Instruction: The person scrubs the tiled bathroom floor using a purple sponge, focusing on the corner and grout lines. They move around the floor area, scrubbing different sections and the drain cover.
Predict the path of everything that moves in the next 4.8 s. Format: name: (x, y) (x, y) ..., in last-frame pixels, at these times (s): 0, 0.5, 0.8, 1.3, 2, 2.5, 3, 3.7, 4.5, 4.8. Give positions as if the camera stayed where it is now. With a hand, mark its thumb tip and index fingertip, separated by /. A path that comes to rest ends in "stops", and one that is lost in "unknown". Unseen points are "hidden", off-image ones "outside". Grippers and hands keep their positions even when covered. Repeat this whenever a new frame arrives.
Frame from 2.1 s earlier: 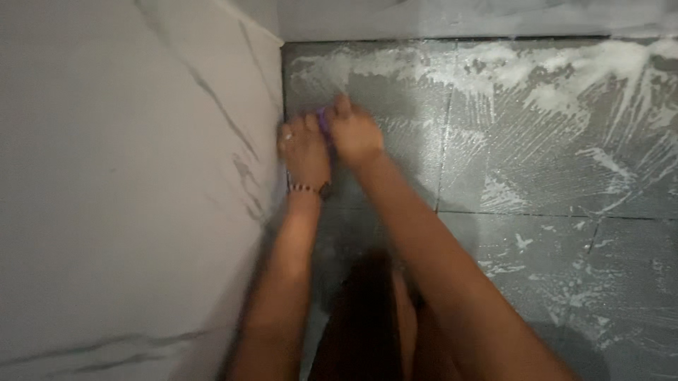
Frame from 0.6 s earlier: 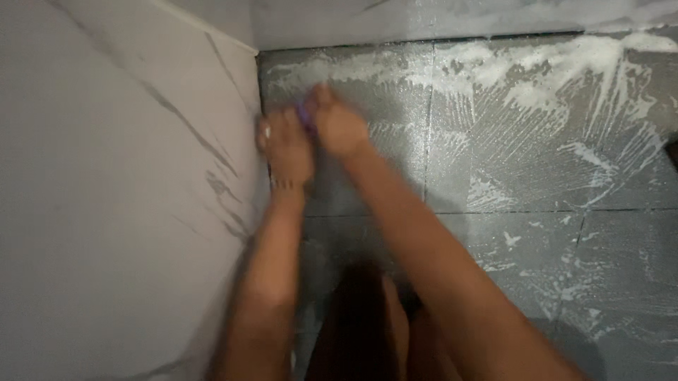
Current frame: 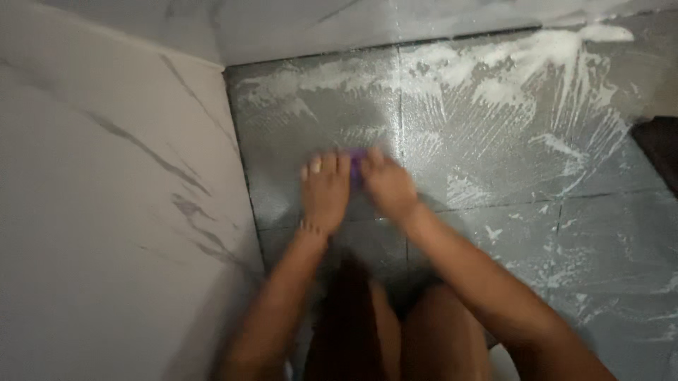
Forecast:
purple scrub brush: (354, 166) (373, 144) (393, 203) (404, 139) (445, 105) (445, 202) (487, 151) (542, 127) (604, 173) (543, 172)
left hand: (342, 177)/(343, 165) (365, 155)/(364, 146) (384, 204)/(386, 189) (393, 142)/(402, 131) (438, 109)/(441, 93) (439, 211)/(456, 194) (486, 157)/(494, 150) (553, 133)/(558, 127) (629, 182)/(642, 173) (559, 189)/(543, 180)
right hand: (374, 180)/(367, 173) (390, 153)/(382, 144) (410, 219)/(404, 207) (422, 154)/(417, 142) (449, 116)/(454, 110) (452, 228)/(454, 211) (488, 172)/(500, 152) (535, 146)/(553, 128) (577, 190)/(604, 168) (537, 185)/(562, 169)

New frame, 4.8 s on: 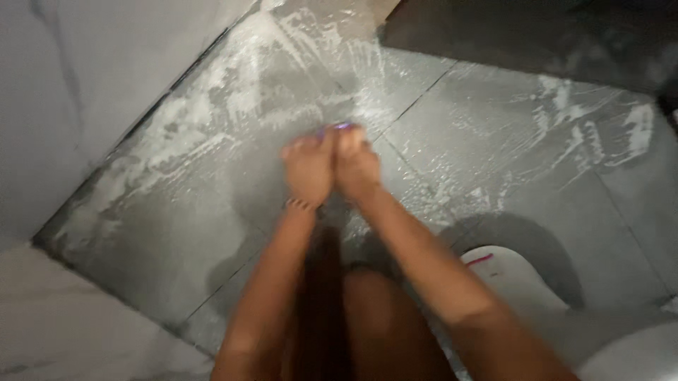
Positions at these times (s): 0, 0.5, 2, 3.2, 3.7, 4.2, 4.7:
purple scrub brush: (328, 141) (309, 213) (321, 267) (332, 304) outside (273, 378) (346, 333)
left hand: (342, 150)/(333, 146) (313, 233)/(313, 220) (333, 283)/(310, 272) (335, 317)/(326, 301) outside outside/(270, 380) (351, 344)/(349, 342)
right hand: (339, 150)/(344, 126) (325, 224)/(318, 208) outside outside/(665, 335) outside (312, 380)/(280, 356) (359, 344)/(358, 330)

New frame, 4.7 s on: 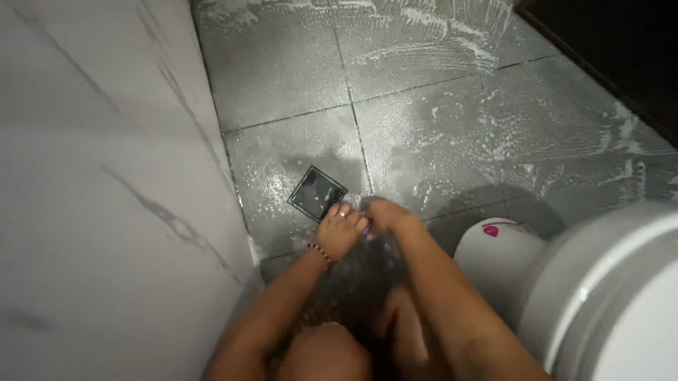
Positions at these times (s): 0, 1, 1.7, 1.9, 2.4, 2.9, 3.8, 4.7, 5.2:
purple scrub brush: (362, 222) (318, 163) (272, 211) (275, 235) (261, 209) (240, 152) (317, 152) (352, 138) (378, 198)
left hand: (364, 230)/(364, 226) (322, 178)/(321, 157) (282, 224)/(275, 204) (279, 246)/(276, 237) (257, 220)/(262, 223) (258, 161)/(238, 158) (322, 172)/(314, 161) (349, 146)/(351, 139) (370, 204)/(372, 193)
right hand: (366, 242)/(369, 234) (337, 157)/(336, 152) (291, 211)/(287, 207) (291, 239)/(289, 232) (290, 220)/(267, 202) (313, 222)/(295, 189) (353, 221)/(370, 166) (369, 147)/(366, 147) (389, 195)/(388, 198)

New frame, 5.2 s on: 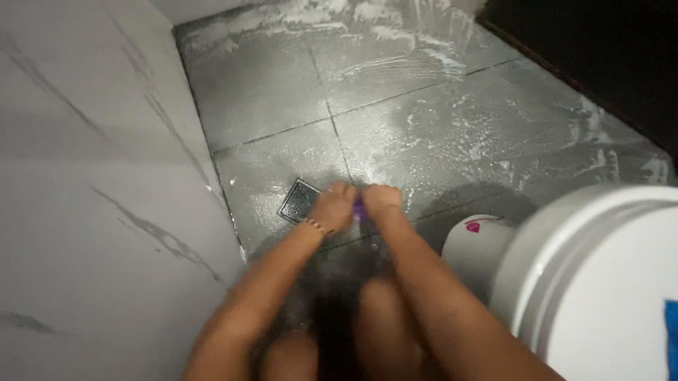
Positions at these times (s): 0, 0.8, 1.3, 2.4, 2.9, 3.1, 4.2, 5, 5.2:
purple scrub brush: (359, 205) (350, 168) (350, 135) (371, 174) (383, 200) (383, 200) (368, 174) (354, 126) (361, 132)
left hand: (354, 212)/(356, 200) (300, 178)/(290, 160) (291, 173)/(281, 161) (279, 130)/(274, 103) (366, 152)/(360, 122) (346, 157)/(333, 128) (363, 181)/(376, 171) (347, 130)/(354, 116) (355, 145)/(357, 130)
right hand: (372, 201)/(372, 204) (356, 187)/(356, 176) (354, 160)/(358, 142) (360, 175)/(377, 153) (409, 159)/(409, 135) (423, 150)/(422, 124) (419, 161)/(419, 137) (366, 134)/(362, 126) (372, 134)/(371, 133)

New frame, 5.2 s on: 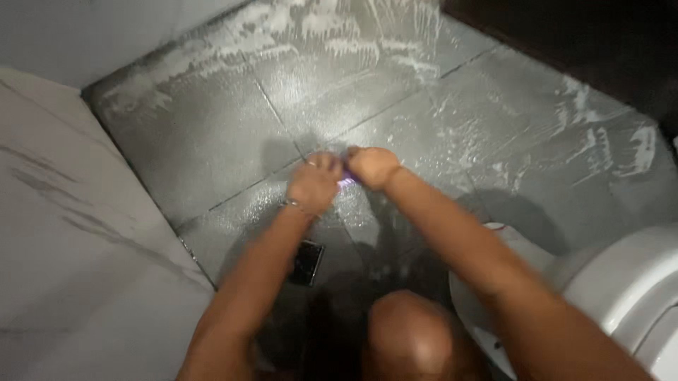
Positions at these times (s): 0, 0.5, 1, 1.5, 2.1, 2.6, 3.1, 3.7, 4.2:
purple scrub brush: (343, 170) (361, 129) (407, 218) (414, 131) (441, 127) (395, 121) (356, 114) (295, 130) (266, 151)
left hand: (340, 190)/(338, 170) (359, 130)/(357, 120) (398, 233)/(401, 226) (407, 133)/(408, 120) (436, 124)/(438, 117) (390, 120)/(392, 103) (357, 138)/(354, 98) (286, 140)/(286, 121) (257, 160)/(259, 145)
right hand: (357, 175)/(355, 172) (373, 124)/(372, 128) (420, 226)/(417, 223) (427, 128)/(425, 133) (453, 123)/(451, 132) (404, 110)/(406, 119) (368, 102)/(368, 110) (309, 122)/(309, 124) (285, 145)/(286, 145)

